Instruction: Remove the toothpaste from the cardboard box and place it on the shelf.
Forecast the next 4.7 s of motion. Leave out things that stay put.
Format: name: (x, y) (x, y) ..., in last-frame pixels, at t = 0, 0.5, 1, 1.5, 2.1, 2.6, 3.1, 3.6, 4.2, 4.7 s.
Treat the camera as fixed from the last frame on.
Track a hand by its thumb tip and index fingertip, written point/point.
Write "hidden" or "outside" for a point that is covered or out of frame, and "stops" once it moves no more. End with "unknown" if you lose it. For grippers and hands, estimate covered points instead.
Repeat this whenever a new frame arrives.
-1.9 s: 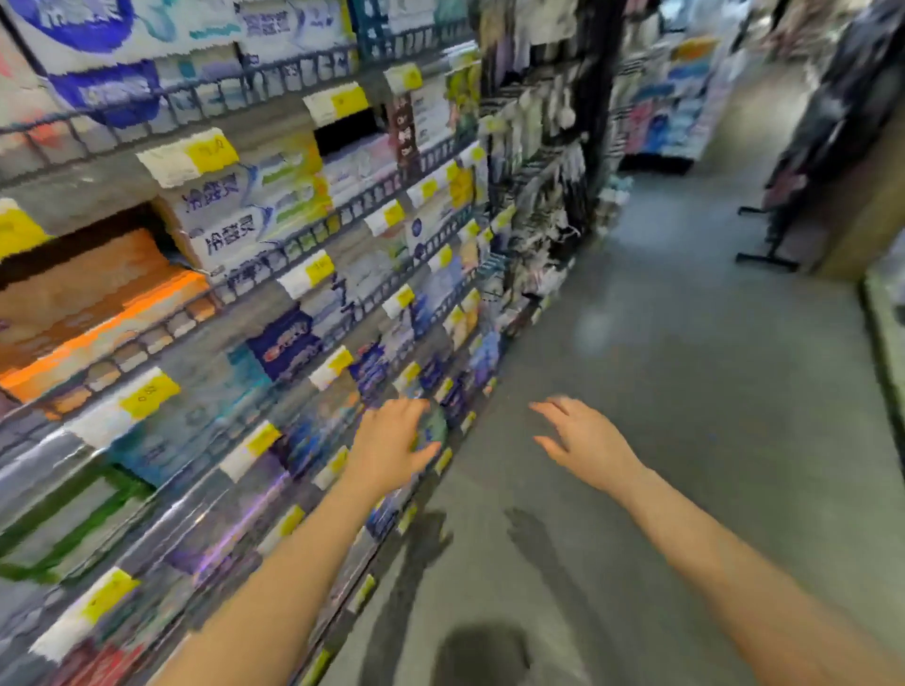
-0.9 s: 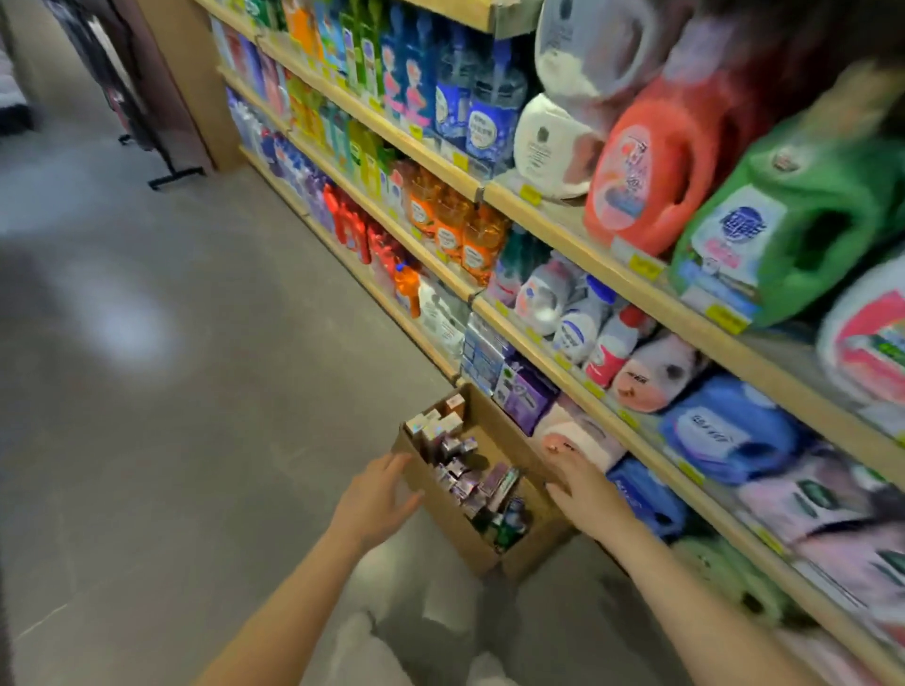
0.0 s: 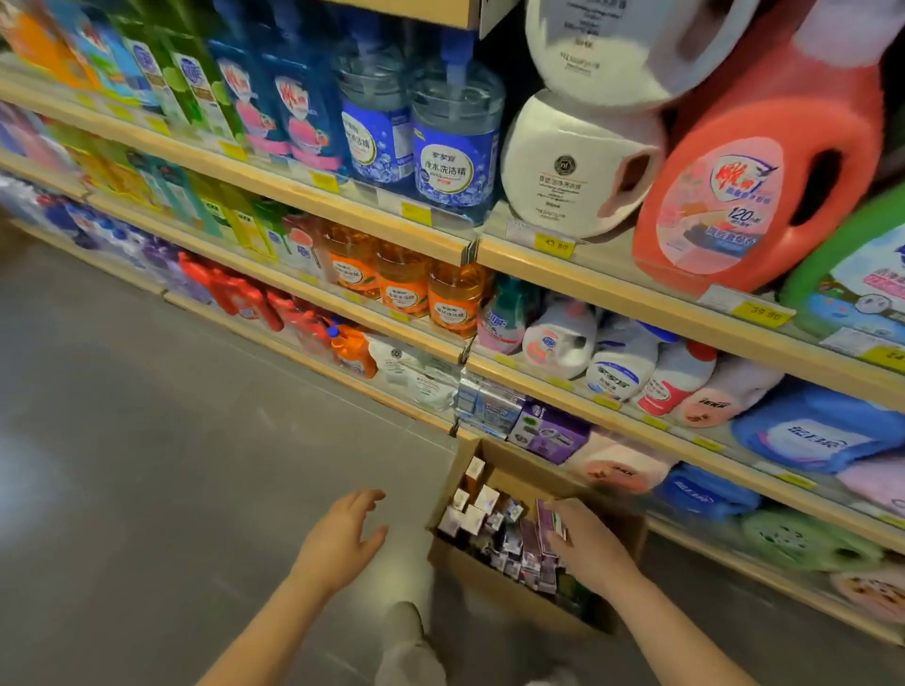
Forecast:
orange toothpaste box: (474, 472) (474, 472) (474, 472) (478, 471) (488, 477) (426, 494) (410, 529) (390, 483) (194, 581) outside
orange toothpaste box: (460, 501) (460, 501) (460, 501) (460, 501) (460, 501) (460, 501) (461, 505) (452, 447) (306, 458) outside
left hand: (387, 520)/(384, 488) (436, 519)/(438, 503) (479, 549)/(478, 515) (447, 505)/(443, 483) (470, 500)/(467, 467) (423, 502)/(419, 481) (406, 539)/(401, 518) (377, 503)/(372, 465) (202, 619)/(134, 584) outside
right hand: (542, 527)/(538, 501) (487, 502)/(485, 484) (506, 520)/(490, 502) (476, 480)/(481, 458) (491, 480)/(499, 458) (461, 496)/(473, 473) (455, 514)/(460, 493) (456, 459)/(463, 434) (327, 419)/(328, 409) outside

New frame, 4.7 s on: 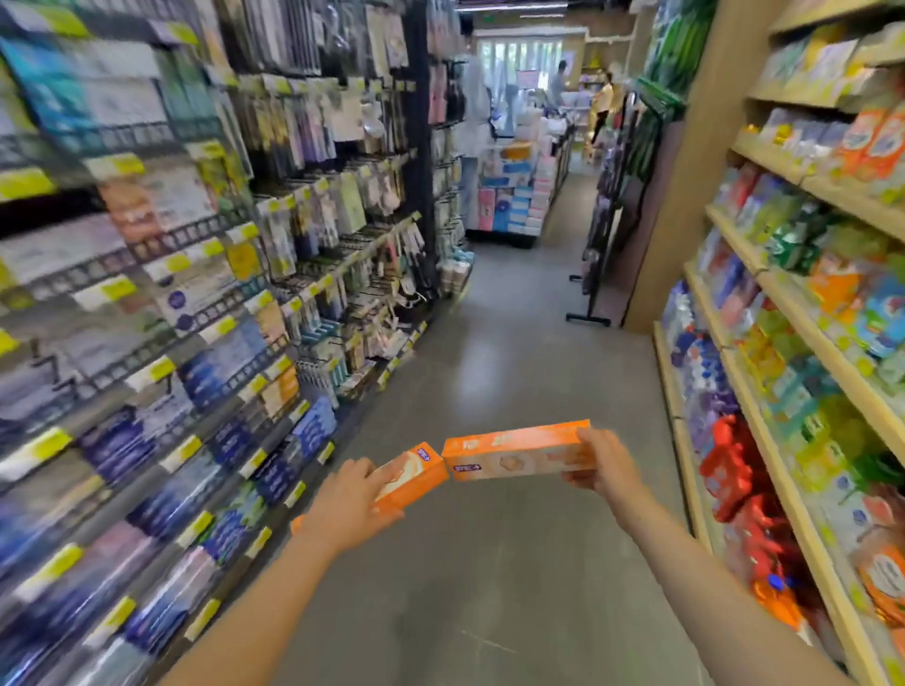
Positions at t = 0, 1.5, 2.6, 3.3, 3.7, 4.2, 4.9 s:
orange toothpaste box: (393, 482) outside outside outside outside outside outside
orange toothpaste box: (518, 451) outside outside outside stops
left hand: (406, 509)/(404, 447) outside outside outside outside outside outside
right hand: (571, 425)/(577, 441) outside outside outside outside outside outside

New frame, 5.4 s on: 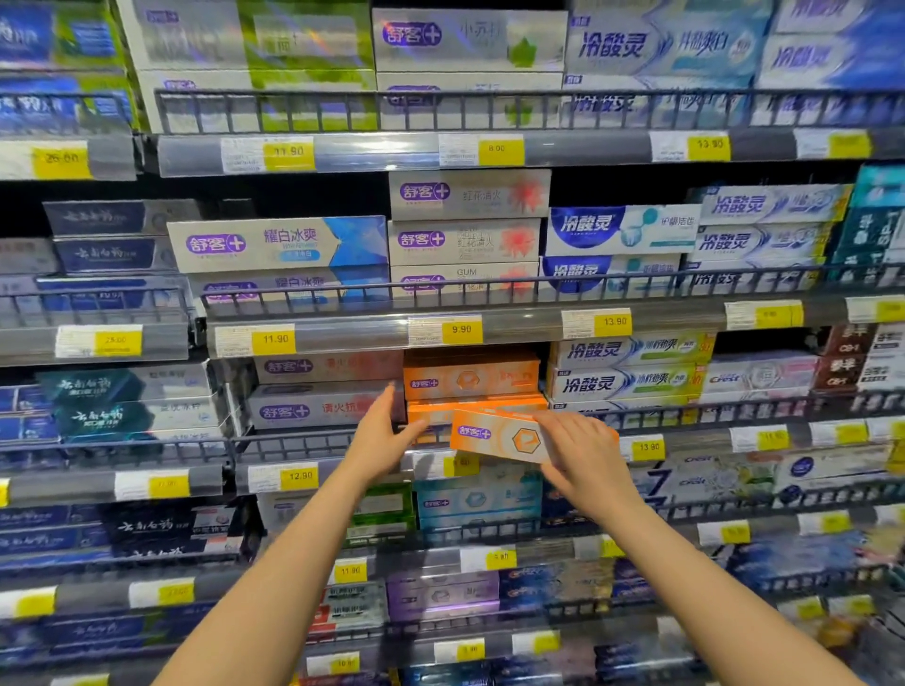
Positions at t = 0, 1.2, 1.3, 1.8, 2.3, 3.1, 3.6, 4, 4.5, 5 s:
orange toothpaste box: (509, 436) (469, 392) (475, 394) (476, 394) (484, 389) stops
left hand: (429, 419)/(399, 385) (425, 416)/(429, 385) (429, 418)/(430, 387) (400, 427)/(385, 398) outside/(144, 665) unknown
right hand: (542, 472)/(532, 416) (485, 414)/(487, 368) (488, 413)/(489, 371) (478, 432)/(474, 386) (275, 614)/(262, 570) unknown

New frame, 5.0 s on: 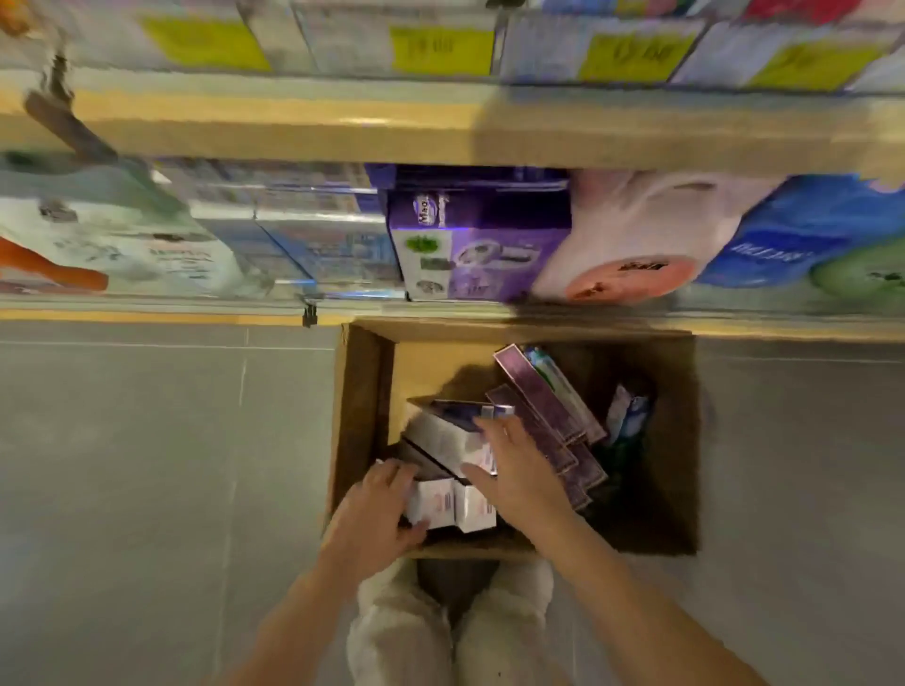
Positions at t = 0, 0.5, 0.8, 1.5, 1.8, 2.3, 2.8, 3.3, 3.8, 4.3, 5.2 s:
white and pink toothpaste box: (452, 443) (452, 438) (606, 485) hidden hidden hidden hidden hidden hidden hidden hidden
white and pink toothpaste box: (428, 502) (397, 506) (329, 574) hidden hidden hidden hidden hidden hidden hidden hidden
left hand: (433, 512)/(420, 457) (416, 528)/(398, 465) (378, 655)/(331, 508) unknown
right hand: (461, 459)/(471, 414) (474, 457)/(489, 417) (789, 558)/(764, 450) unknown

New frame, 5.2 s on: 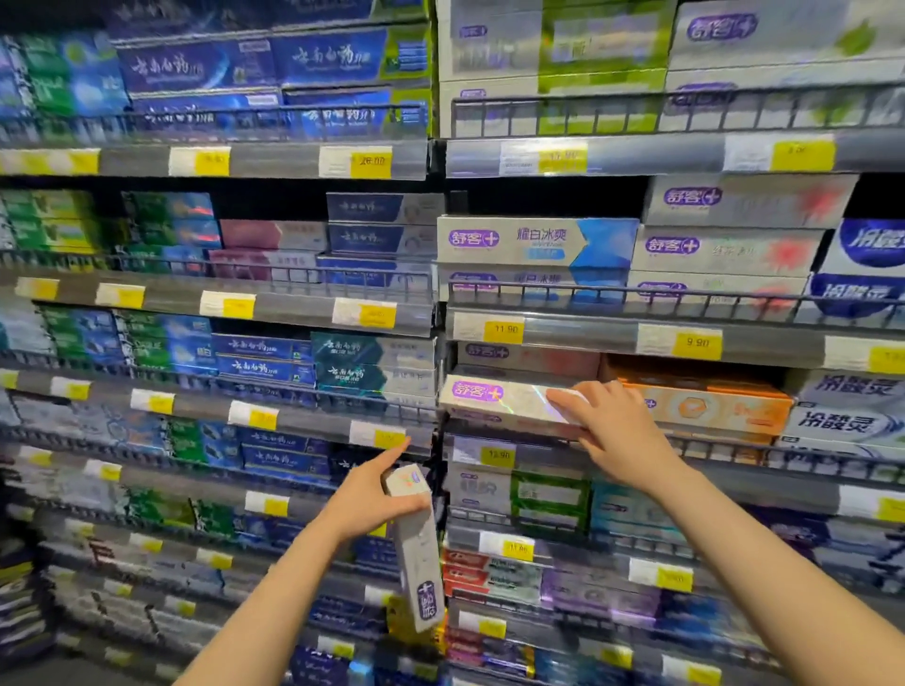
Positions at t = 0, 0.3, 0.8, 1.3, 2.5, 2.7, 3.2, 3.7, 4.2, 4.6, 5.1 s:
white and pink toothpaste box: (516, 403) (501, 392) (493, 391) (499, 400) (487, 409) stops
white and pink toothpaste box: (416, 546) (396, 524) (408, 505) (407, 500) (457, 458) (483, 472) (487, 501) (494, 480) (550, 523) (557, 598) (548, 491)
left hand: (426, 494)/(410, 433) (417, 489)/(413, 427) (424, 466)/(419, 410) (420, 465)/(416, 412) (452, 407)/(441, 399) (461, 416)/(451, 392) (454, 437)/(461, 415) (465, 463)/(471, 453) (489, 528)/(509, 500) (534, 472)/(539, 436) (503, 432)/(506, 432)
right hand: (584, 441)/(552, 396) (581, 437)/(551, 388) (549, 394)/(523, 366) (499, 396)/(492, 374) (452, 470)/(458, 423) (483, 466)/(469, 413) (494, 503)/(485, 455) (533, 502)/(559, 456) (630, 497)/(648, 471) (564, 503)/(576, 468) (534, 509)/(541, 433)

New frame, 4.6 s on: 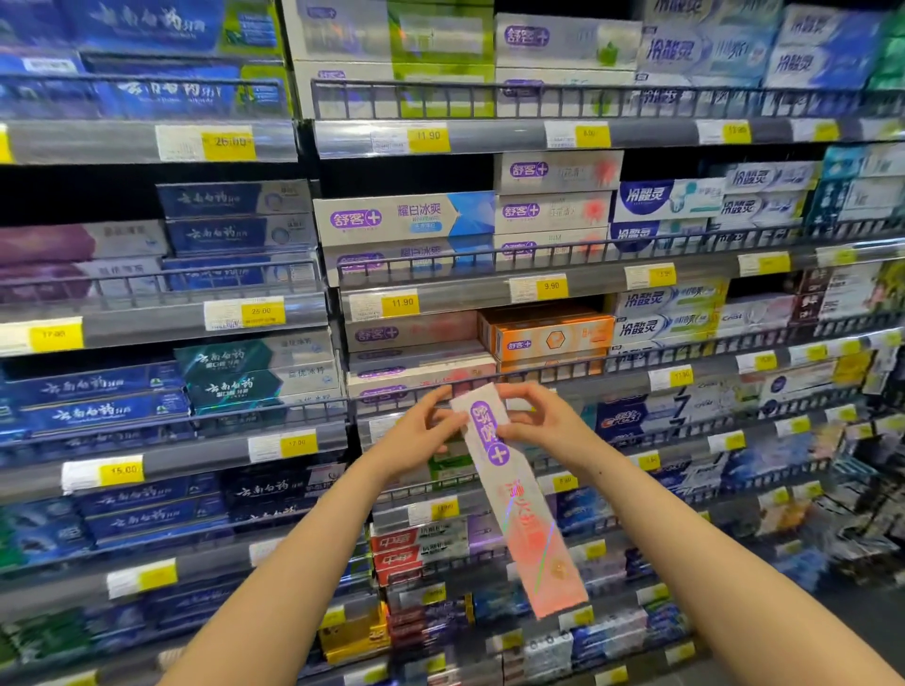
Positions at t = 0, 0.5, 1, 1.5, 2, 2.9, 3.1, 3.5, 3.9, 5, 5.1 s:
white and pink toothpaste box: (518, 499) (485, 423) (429, 352) (417, 336) (420, 343) (429, 340) (429, 340) (429, 340) hidden hidden hidden
left hand: (466, 415)/(458, 387) (427, 393)/(425, 396) (338, 398)/(317, 383) (340, 407)/(316, 392) (340, 410)/(316, 394) (425, 423)/(418, 411) (490, 460)/(484, 443) (757, 634)/(747, 601) outside unknown
right hand: (497, 430)/(497, 401) (471, 448)/(462, 382) (426, 381)/(392, 340) (405, 354)/(404, 342) (406, 355)/(402, 347) (488, 438)/(480, 402) (563, 482)/(560, 443) outside unknown

